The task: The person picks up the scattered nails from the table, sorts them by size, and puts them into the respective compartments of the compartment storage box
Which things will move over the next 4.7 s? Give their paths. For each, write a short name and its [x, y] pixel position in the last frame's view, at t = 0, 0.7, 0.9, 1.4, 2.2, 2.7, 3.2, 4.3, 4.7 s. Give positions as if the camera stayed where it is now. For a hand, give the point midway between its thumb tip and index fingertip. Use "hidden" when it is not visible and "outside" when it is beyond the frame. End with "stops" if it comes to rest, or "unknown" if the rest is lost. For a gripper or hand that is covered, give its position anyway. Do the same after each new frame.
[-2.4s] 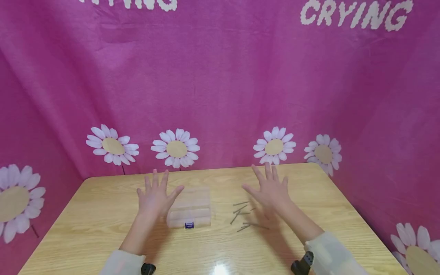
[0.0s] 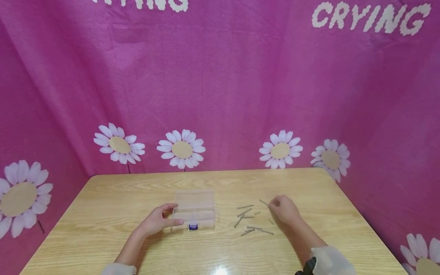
long steel nail: [265, 202] [261, 202] [259, 203] [251, 201] [229, 200] [216, 202] [201, 206] [181, 218] [180, 219]
right hand: [270, 202] [267, 201] [265, 201] [257, 199] [237, 198] [225, 199] [210, 203] [191, 214] [191, 214]

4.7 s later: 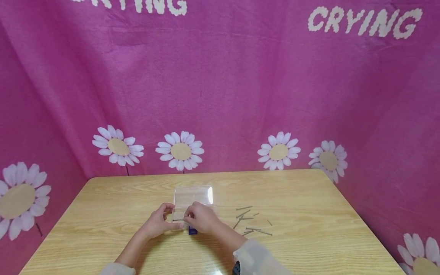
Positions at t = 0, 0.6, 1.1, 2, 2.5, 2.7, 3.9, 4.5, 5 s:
right hand: [190, 216] [193, 214] [204, 208] [237, 209] [249, 211] [253, 214] [252, 205] [251, 204] [251, 202]

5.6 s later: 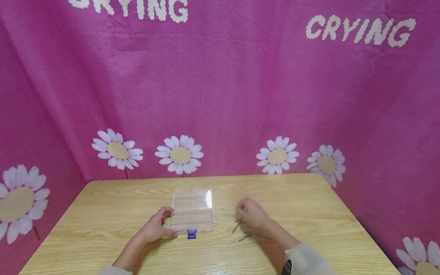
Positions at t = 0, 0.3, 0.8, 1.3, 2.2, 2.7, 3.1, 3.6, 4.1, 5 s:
long steel nail: [228, 209] [222, 210] [211, 214] [196, 220] [180, 223] [179, 224] [180, 228] stops
right hand: [239, 207] [233, 208] [223, 212] [208, 215] [194, 219] [193, 220] [192, 218] [203, 214] [220, 211] [247, 209]

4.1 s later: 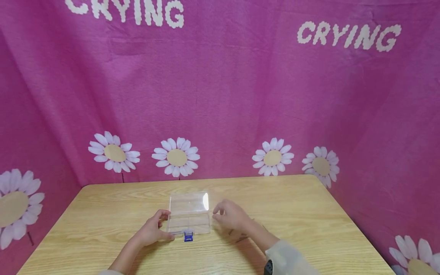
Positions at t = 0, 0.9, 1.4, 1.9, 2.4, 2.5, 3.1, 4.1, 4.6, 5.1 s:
long steel nail: [238, 218] [238, 218] [238, 220] [237, 218] [235, 215] [233, 215] [224, 214] [206, 217] [200, 218] [193, 221]
right hand: [216, 212] [243, 210] [245, 213] [246, 213] [245, 212] [243, 211] [234, 211] [217, 213] [211, 214] [205, 216]

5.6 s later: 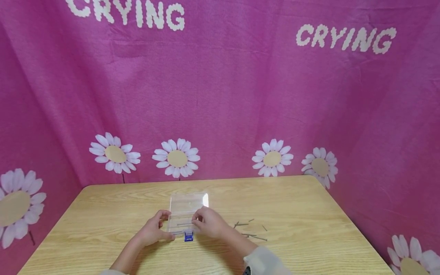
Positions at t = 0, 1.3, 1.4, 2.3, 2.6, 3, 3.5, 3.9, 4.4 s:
long steel nail: [184, 224] [176, 226] [176, 226] [177, 230] stops
right hand: [197, 218] [189, 222] [188, 222] [198, 218] [205, 218] [218, 218] [233, 222] [241, 226] [237, 224]

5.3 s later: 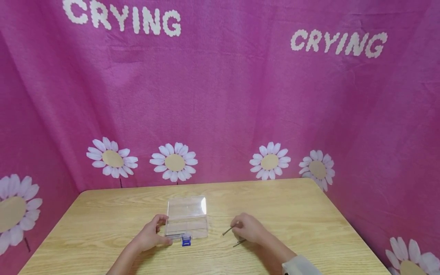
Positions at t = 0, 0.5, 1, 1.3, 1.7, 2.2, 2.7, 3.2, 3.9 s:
long steel nail: [228, 230] [229, 232] [229, 230] [230, 229] [229, 229] [224, 225] [214, 223] [203, 223] [194, 225]
right hand: [234, 224] [236, 224] [238, 225] [239, 225] [238, 223] [234, 220] [225, 219] [215, 219] [206, 221]

